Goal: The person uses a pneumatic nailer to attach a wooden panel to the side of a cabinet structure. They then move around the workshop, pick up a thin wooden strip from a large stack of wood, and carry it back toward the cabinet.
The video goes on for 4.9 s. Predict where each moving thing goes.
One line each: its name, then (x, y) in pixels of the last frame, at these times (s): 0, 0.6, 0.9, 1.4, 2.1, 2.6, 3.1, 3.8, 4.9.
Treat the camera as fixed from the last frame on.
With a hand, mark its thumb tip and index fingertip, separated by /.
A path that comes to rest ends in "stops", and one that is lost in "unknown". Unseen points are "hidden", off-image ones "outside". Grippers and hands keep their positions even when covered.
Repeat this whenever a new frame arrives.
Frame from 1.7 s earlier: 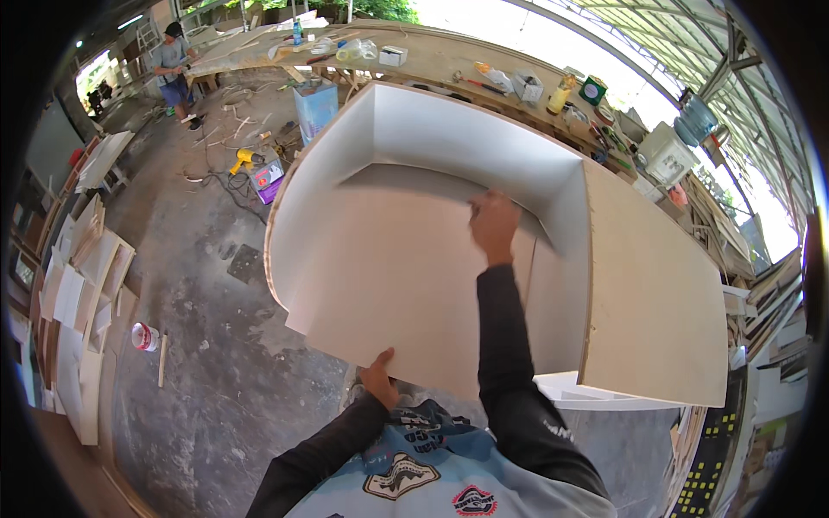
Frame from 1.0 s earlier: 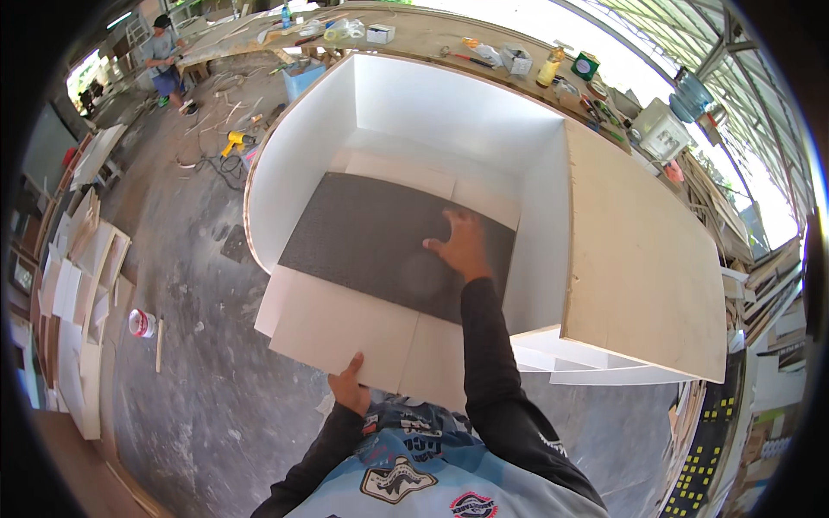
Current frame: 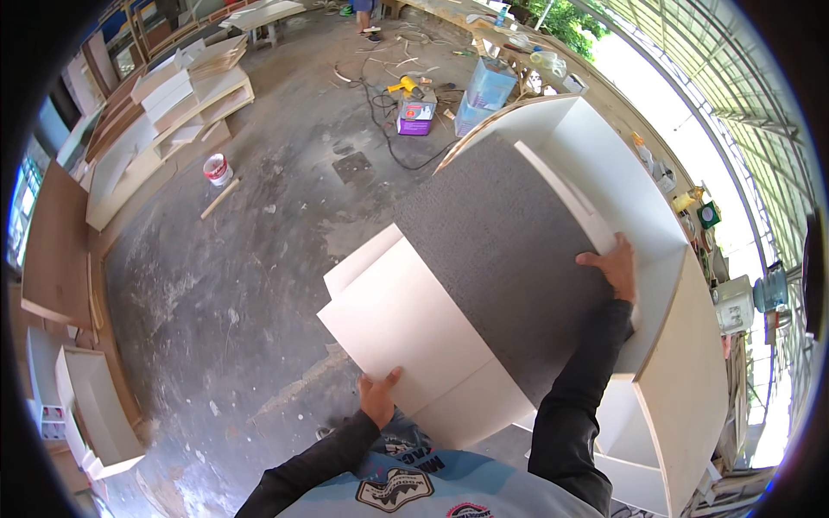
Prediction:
stack of beige and gray laminate sheets: (473, 287) (162, 359) (110, 418) (112, 501) (101, 506) (83, 473) (78, 446) stops
left hand: (400, 373)/(399, 364) (168, 417)/(163, 405) (122, 458)/(120, 453) outside unknown
right hand: (581, 259)/(614, 238) (200, 257)/(261, 186) (100, 318)/(116, 276) (98, 442)/(94, 418) (96, 463)/(97, 449) (89, 440)/(92, 433) (93, 438)/(94, 428) (130, 478)/(136, 474) outside

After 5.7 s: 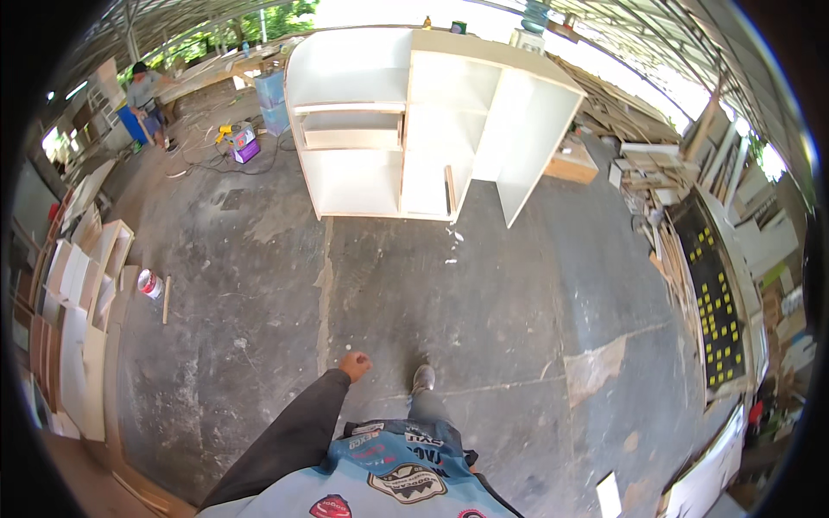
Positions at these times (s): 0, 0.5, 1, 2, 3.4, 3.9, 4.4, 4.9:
plywood drawer: (352, 135) (352, 135) (352, 135) (346, 152) (311, 201) (289, 361) (293, 500) outside
left hand: (370, 364)/(367, 361) (334, 406)/(331, 409) (310, 309)/(310, 309) (349, 312)/(349, 317) (293, 243)/(284, 236) (342, 365)/(318, 340) (329, 498)/(308, 490) outside
right hand: (453, 464)/(454, 464) (459, 297)/(463, 300) (380, 221)/(385, 214) (358, 165)/(360, 161) (353, 198)/(349, 196) (335, 342)/(325, 340) (276, 429)/(272, 422) (402, 494)/(407, 488)

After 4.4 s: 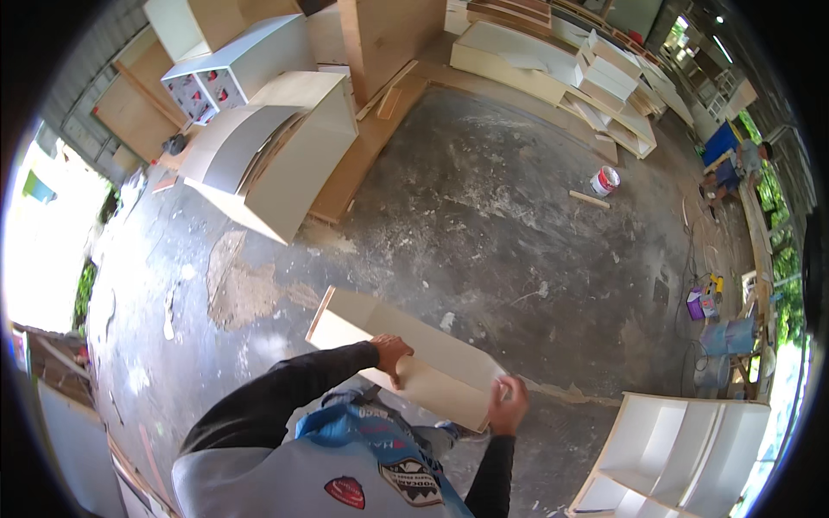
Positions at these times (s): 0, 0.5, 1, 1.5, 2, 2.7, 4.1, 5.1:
large white plywood cabinet: (674, 466) (674, 466) (674, 466) (674, 466) (674, 466) (674, 466) (665, 509) (662, 503)
plywood drawer: (408, 360) (324, 290) (318, 267) stops
left hand: (395, 387)/(406, 360) (320, 291)/(307, 286) (300, 265)/(290, 270) (292, 264)/(278, 253) (371, 322)/(370, 318) (476, 408)/(473, 404) (721, 517)/(725, 504) outside/(712, 504)
right hand: (497, 383)/(504, 380) (368, 439)/(371, 444) (350, 442)/(352, 445) (358, 434)/(361, 438) (369, 470)/(367, 473) (462, 507)/(459, 503) outside unknown

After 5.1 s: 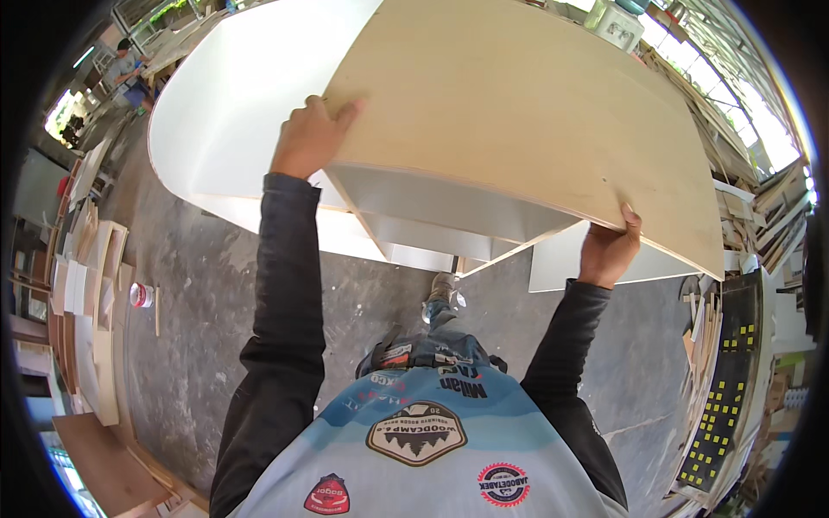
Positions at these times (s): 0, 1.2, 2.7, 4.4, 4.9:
large white plywood cabinet: (414, 155) (378, 248) (315, 214) (302, 264) (302, 264)
white-faced wooden strip: (275, 163) (275, 163) (275, 163) (346, 285) (288, 376)
left hand: (362, 102)/(317, 116) (324, 389)/(300, 370) (332, 251)/(318, 219) (367, 287)/(364, 287) (307, 393)/(304, 390)
right hand: (625, 207)/(625, 190) (596, 428)/(593, 400) (471, 259)/(465, 217) unknown

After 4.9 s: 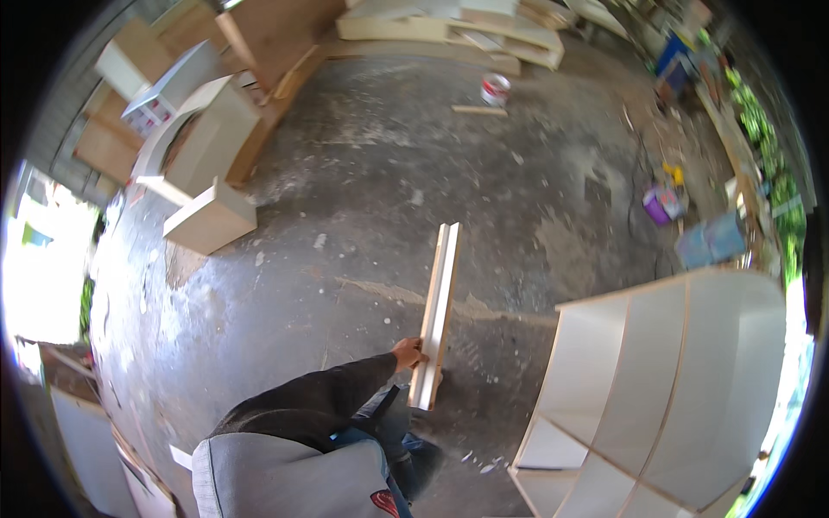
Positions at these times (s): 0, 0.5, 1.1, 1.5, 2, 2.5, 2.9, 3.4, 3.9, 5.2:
large white plywood cabinet: (641, 414) (641, 414) (641, 414) (641, 414) (641, 414) (641, 414) (641, 414) (641, 414) (641, 414) (621, 508)
white-faced wooden strip: (435, 316) (246, 293) (187, 242) (188, 229) (192, 226) hidden hidden hidden hidden hidden
left hand: (427, 358)/(427, 349) (271, 311)/(273, 313) (203, 241)/(205, 242) (207, 230)/(209, 236) (215, 234)/(212, 238) (258, 261)/(261, 267) (302, 281)/(302, 281) (360, 296)/(358, 294) (575, 428)/(572, 428) outside
right hand: outside (430, 469)/(435, 466) (311, 419)/(316, 416) (246, 354)/(251, 354) (219, 374)/(226, 384) (231, 405)/(236, 407) (256, 415)/(263, 416) (320, 435)/(322, 435) outside unknown

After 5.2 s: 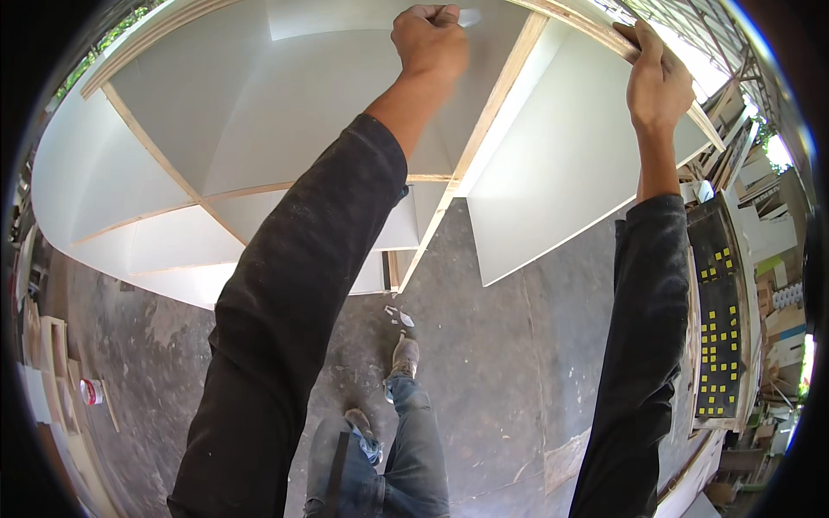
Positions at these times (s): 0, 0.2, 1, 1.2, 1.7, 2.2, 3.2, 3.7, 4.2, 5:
large white plywood cabinet: (350, 155) (360, 160) (362, 127) (360, 110) (379, 29) (365, 52) (232, 196) (210, 395) (297, 491) (342, 450)
left hand: (449, 8)/(451, 19) (420, 20)/(423, 27) (457, 54)/(455, 39) (402, 87)/(399, 82) (99, 91)/(94, 136) (176, 43)/(150, 86) (89, 298)/(98, 332) outside/(200, 515) unknown
right hand: (646, 31)/(628, 27) (650, 35)/(633, 32) (635, 51)/(615, 47) (624, 54)/(610, 54) (607, 62)/(603, 68) (663, 94)/(671, 116) (729, 302)/(734, 301) (552, 509)/(521, 495) outside/(475, 512) (447, 513)/(426, 507)

